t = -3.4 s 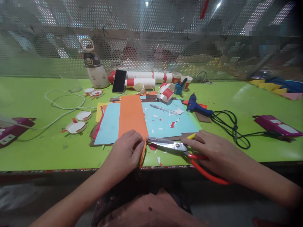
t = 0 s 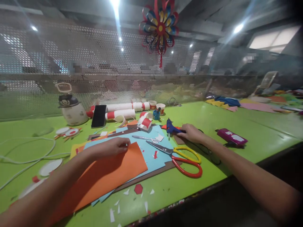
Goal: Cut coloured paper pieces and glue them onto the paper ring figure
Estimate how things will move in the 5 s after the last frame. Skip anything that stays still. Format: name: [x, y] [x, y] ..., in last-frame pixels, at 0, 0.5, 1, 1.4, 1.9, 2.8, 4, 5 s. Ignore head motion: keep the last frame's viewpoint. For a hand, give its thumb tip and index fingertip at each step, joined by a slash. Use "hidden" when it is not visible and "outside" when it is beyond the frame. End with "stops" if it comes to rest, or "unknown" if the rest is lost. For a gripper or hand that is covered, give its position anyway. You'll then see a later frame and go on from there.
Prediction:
orange paper sheet: [104, 177] [107, 179] [110, 179] [105, 179] [110, 183] [117, 195] [113, 200] [112, 214]
blue glue gun: [173, 129] [182, 120] [179, 120] [181, 121] stops
orange utility knife: [165, 127] [165, 127] [165, 127] [165, 130] [172, 187] [209, 225] outside [191, 215]
left hand: [128, 150]/[125, 152] [130, 152]/[133, 155] [128, 153]/[132, 157] [130, 151]/[135, 150] [139, 157]/[143, 153] [149, 173]/[145, 166] [141, 171]/[135, 171] [146, 190]/[138, 187]
right hand: [178, 133]/[180, 134] [188, 126]/[188, 123] [182, 122]/[182, 119] [170, 130]/[170, 126] [193, 166]/[184, 160] [202, 200]/[191, 194] [206, 203]/[196, 193] [211, 189]/[197, 180]

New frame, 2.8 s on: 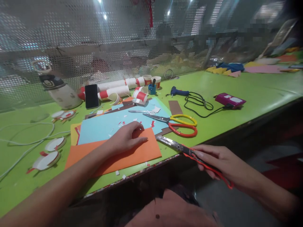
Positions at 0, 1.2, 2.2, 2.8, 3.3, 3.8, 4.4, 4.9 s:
orange paper sheet: [118, 156] [113, 158] [113, 168] [116, 161] [125, 149] [127, 154] [123, 154] [122, 155]
orange utility knife: [196, 158] [189, 155] [179, 143] [185, 151] [201, 154] [209, 167] [208, 175] [205, 185]
left hand: [146, 137]/[143, 134] [137, 134]/[131, 135] [143, 148]/[136, 147] [144, 139]/[140, 141] [149, 127]/[145, 130] [151, 132]/[152, 130] [154, 146]/[159, 143] [154, 146]/[160, 144]
right hand: [195, 151]/[186, 149] [198, 151]/[190, 148] [204, 139]/[190, 135] [195, 145]/[186, 145] [196, 148]/[187, 149] [201, 149]/[188, 144] [200, 159]/[188, 148] [200, 165]/[188, 152]

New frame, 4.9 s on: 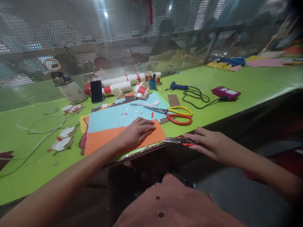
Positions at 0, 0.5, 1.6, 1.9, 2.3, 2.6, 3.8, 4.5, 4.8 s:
orange paper sheet: [125, 139] [125, 139] [126, 139] [127, 138] [133, 142] [132, 141] [133, 140] [128, 145] [131, 140]
orange utility knife: [184, 141] [175, 145] [151, 152] [154, 150] [158, 151] [155, 152] [120, 170] [188, 97] [177, 93]
left hand: [152, 131]/[158, 131] [152, 132]/[157, 130] [151, 130]/[156, 129] [153, 128]/[157, 129] [139, 138]/[141, 136] [127, 143]/[136, 140] [128, 143]/[135, 141] [132, 139]/[132, 137] [134, 137]/[131, 133]
right hand: [192, 146]/[182, 137] [181, 149]/[173, 140] [152, 159]/[149, 153] [156, 156]/[152, 149] [162, 156]/[157, 149] [160, 158]/[154, 151] [117, 183]/[116, 175] [185, 99]/[184, 97] [175, 97]/[177, 96]

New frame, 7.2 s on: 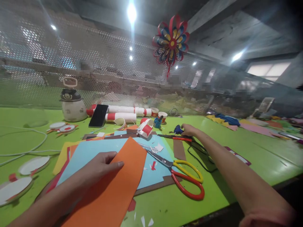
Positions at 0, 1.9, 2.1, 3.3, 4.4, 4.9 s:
orange paper sheet: [116, 186] hidden [110, 201] [116, 173] [158, 127] [160, 120]
blue glue gun: [179, 130] [179, 127] [174, 133] [188, 160] stops
right hand: [180, 131]/[180, 129] [180, 132]/[181, 127] [177, 137]/[178, 132] [125, 152]/[134, 163] [166, 125]/[168, 123] [163, 118]/[161, 117]

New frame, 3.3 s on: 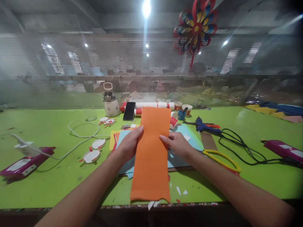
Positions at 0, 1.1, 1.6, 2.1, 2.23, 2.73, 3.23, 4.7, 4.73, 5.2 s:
orange paper sheet: [152, 153] [184, 118] [185, 112] [172, 139] [167, 148] [165, 153] [172, 144] [175, 144] [175, 143] [166, 153]
orange paper sheet: hidden hidden [104, 184] outside outside outside outside [146, 158] [147, 157] hidden
stack of coloured paper, light blue on top: [156, 148] [156, 148] [156, 148] [156, 148] [156, 148] [156, 148] [148, 138] [152, 141] [152, 141] [152, 147]
right hand: [159, 136]/[166, 146] [193, 116]/[195, 114] [189, 109]/[187, 109] [183, 132]/[182, 132] [187, 145]/[192, 145] [168, 172]/[163, 166] [169, 154]/[165, 156] [168, 155]/[167, 158] [168, 156]/[167, 158] [159, 175]/[160, 170]

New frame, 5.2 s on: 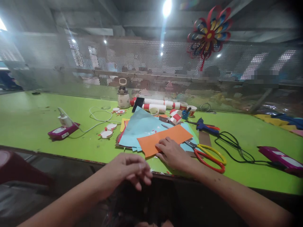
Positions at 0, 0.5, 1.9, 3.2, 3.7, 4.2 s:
orange paper sheet: [165, 139] [164, 134] [148, 148] [156, 126] [160, 121] [160, 122]
left hand: [148, 161]/[150, 168] [150, 124]/[145, 131] [151, 125]/[153, 126] [147, 118]/[147, 120] [160, 132]/[155, 132] [159, 132]/[152, 133]
right hand: [157, 153]/[158, 151] [159, 144]/[152, 142] [167, 117]/[170, 125] [165, 134]/[165, 137] [170, 128]/[170, 131] [169, 130]/[170, 134]

